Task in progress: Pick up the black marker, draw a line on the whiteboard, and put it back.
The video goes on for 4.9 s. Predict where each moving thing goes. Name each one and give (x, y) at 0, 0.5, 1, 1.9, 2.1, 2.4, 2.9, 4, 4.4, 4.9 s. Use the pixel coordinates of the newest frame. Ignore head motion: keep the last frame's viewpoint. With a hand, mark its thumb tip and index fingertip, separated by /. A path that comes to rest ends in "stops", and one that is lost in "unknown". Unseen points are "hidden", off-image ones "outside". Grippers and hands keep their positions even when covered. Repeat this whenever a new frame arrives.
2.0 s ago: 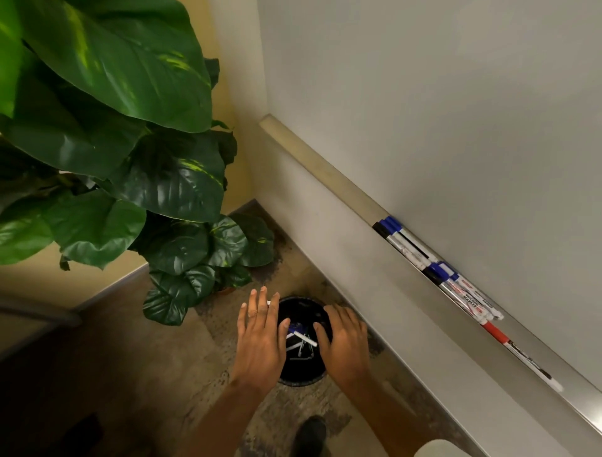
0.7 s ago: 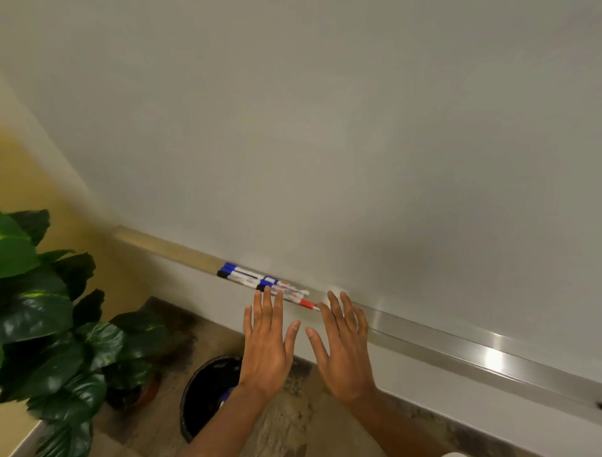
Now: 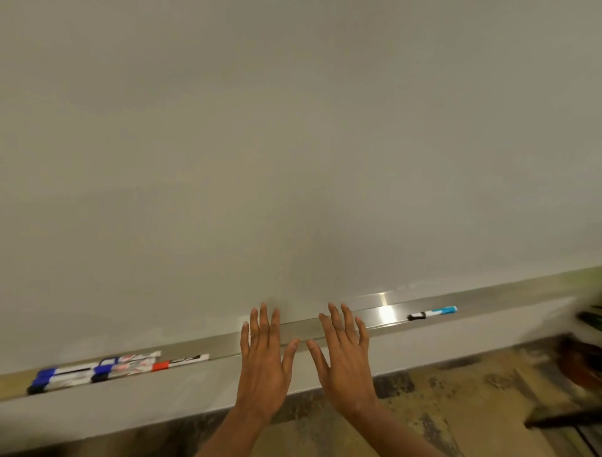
teal and white marker with black tip: (433, 313) (433, 313) (433, 313) (434, 314) (432, 313) (420, 300) (399, 262) (256, 253) (219, 247) (174, 106)
black and white marker cap: (415, 317) (415, 317) (415, 317) (417, 318) (416, 317) (414, 294) (392, 248) (233, 196) (170, 152) outside
left hand: (294, 341)/(276, 310) (377, 328)/(359, 300) (410, 318)/(395, 296) (410, 315)/(405, 297) (408, 314)/(405, 294) (418, 301)/(409, 282) (387, 243)/(395, 244) (220, 179)/(252, 182) (145, 137)/(182, 137) outside
right hand: (311, 342)/(323, 313) (397, 332)/(409, 311) (434, 322)/(437, 308) (418, 322)/(414, 311) (419, 323)/(416, 310) (414, 299)/(412, 286) (392, 254)/(382, 256) (243, 204)/(237, 254) (207, 184)/(168, 239) (110, 119)/(78, 65)

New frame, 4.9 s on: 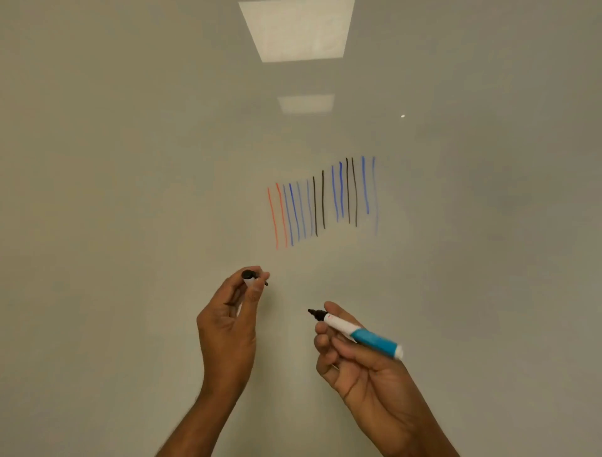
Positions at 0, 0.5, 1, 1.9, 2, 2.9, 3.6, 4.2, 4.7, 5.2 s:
teal and white marker with black tip: (357, 334) (315, 276) (271, 227) (272, 259) (266, 241) (275, 275) (274, 344) (291, 370) (296, 379) (289, 385)
black and white marker cap: (251, 278) (240, 238) (237, 208) (240, 211) (240, 211) (238, 227) (231, 288) (243, 312) (255, 330) (249, 341)
left hand: (259, 282)/(261, 268) (244, 246)/(241, 224) (241, 218)/(236, 196) (244, 218)/(237, 200) (244, 217)/(238, 199) (243, 237)/(233, 212) (216, 278)/(235, 265) (230, 303)/(249, 292) (243, 322)/(260, 308) (239, 335)/(254, 320)
right hand: (331, 346)/(319, 314) (305, 258)/(288, 261) (258, 225)/(271, 204) (264, 255)/(262, 236) (258, 232)/(274, 218) (256, 282)/(279, 267) (262, 360)/(269, 306) (278, 374)/(275, 333) (287, 379)/(290, 347) (278, 376)/(277, 359)

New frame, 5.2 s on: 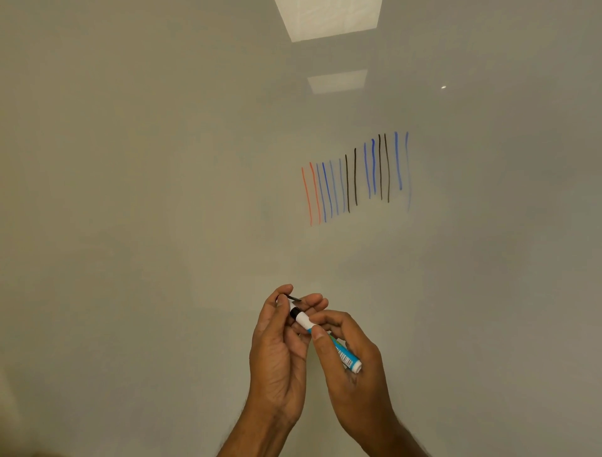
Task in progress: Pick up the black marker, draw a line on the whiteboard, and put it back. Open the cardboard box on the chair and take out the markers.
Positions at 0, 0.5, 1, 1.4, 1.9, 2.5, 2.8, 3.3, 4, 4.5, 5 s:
teal and white marker with black tip: (325, 340) (329, 350) (337, 373) (339, 426) outside outside outside outside hidden hidden hidden
black and white marker cap: (290, 303) (292, 323) (313, 358) (317, 413) outside outside outside outside hidden hidden hidden
left hand: (280, 299)/(293, 288) (290, 320)/(299, 303) (304, 360)/(304, 335) (317, 429)/(301, 384) outside outside outside outside outside outside outside
right hand: (315, 334)/(314, 321) (320, 358)/(324, 341) (331, 383)/(335, 366) (331, 429)/(328, 416) outside outside outside outside outside outside outside

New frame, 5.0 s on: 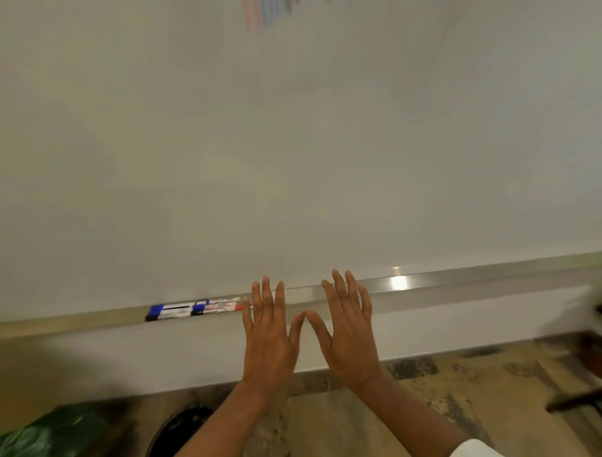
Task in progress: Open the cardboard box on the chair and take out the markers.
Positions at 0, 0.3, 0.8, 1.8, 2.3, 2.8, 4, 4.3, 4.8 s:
left hand: (303, 313)/(280, 282) (415, 316)/(388, 279) outside/(580, 297) outside outside outside outside outside outside
right hand: (309, 313)/(325, 279) (423, 317)/(441, 284) outside outside outside outside outside outside outside

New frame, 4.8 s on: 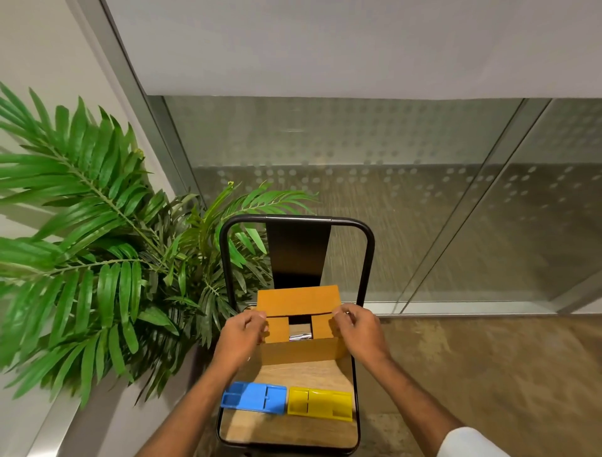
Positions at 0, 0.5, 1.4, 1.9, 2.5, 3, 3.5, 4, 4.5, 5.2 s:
left hand: (263, 312)/(271, 320) (281, 329)/(283, 337) (303, 360)/(280, 346) (292, 339)/(271, 305) (254, 339)/(267, 301) (265, 320)/(269, 280) (259, 322)/(270, 283) (262, 324)/(272, 285) (262, 327)/(272, 287) (265, 322)/(273, 286)
right hand: (337, 309)/(333, 317) (322, 324)/(324, 330) (303, 331)/(307, 305) (298, 310)/(306, 280) (307, 330)/(307, 291) (325, 305)/(318, 273) (332, 326)/(323, 308) (297, 343)/(296, 321) (294, 350)/(289, 330) (289, 350)/(282, 327)

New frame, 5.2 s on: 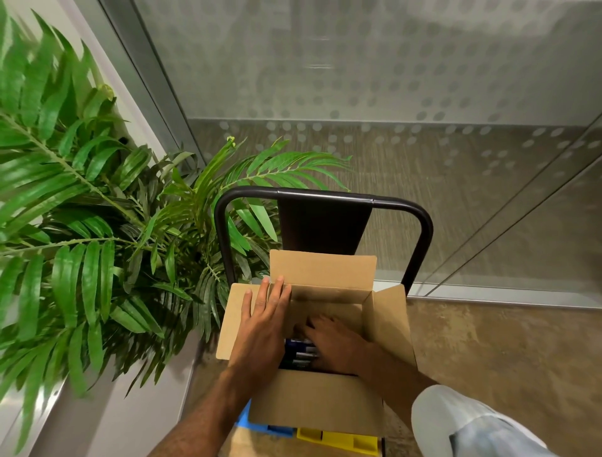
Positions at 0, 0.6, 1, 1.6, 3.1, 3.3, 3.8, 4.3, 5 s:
orange-brown cardboard box: (319, 344) (319, 344) (319, 344) (319, 344) (320, 331) (321, 330) (323, 336) (320, 335) (313, 332)
bunch of blue, black and green markers: (303, 352) (303, 337) (302, 335) (312, 311) (394, 306) (414, 322) (407, 325) (404, 339) (370, 357)
left hand: (273, 324)/(285, 281) (276, 321)/(284, 281) (275, 320)/(286, 280) (260, 304)/(238, 269) (312, 332)/(297, 283) (317, 333)/(310, 295) (316, 362)/(302, 287) (329, 360)/(295, 276) (309, 310)/(295, 272)
right hand: (302, 358)/(295, 327) (306, 347)/(300, 326) (303, 343)/(298, 330) (311, 328)/(312, 296) (392, 319)/(396, 279) (405, 335)/(411, 307) (387, 326)/(391, 304) (384, 336)/(388, 314) (357, 354)/(356, 334)

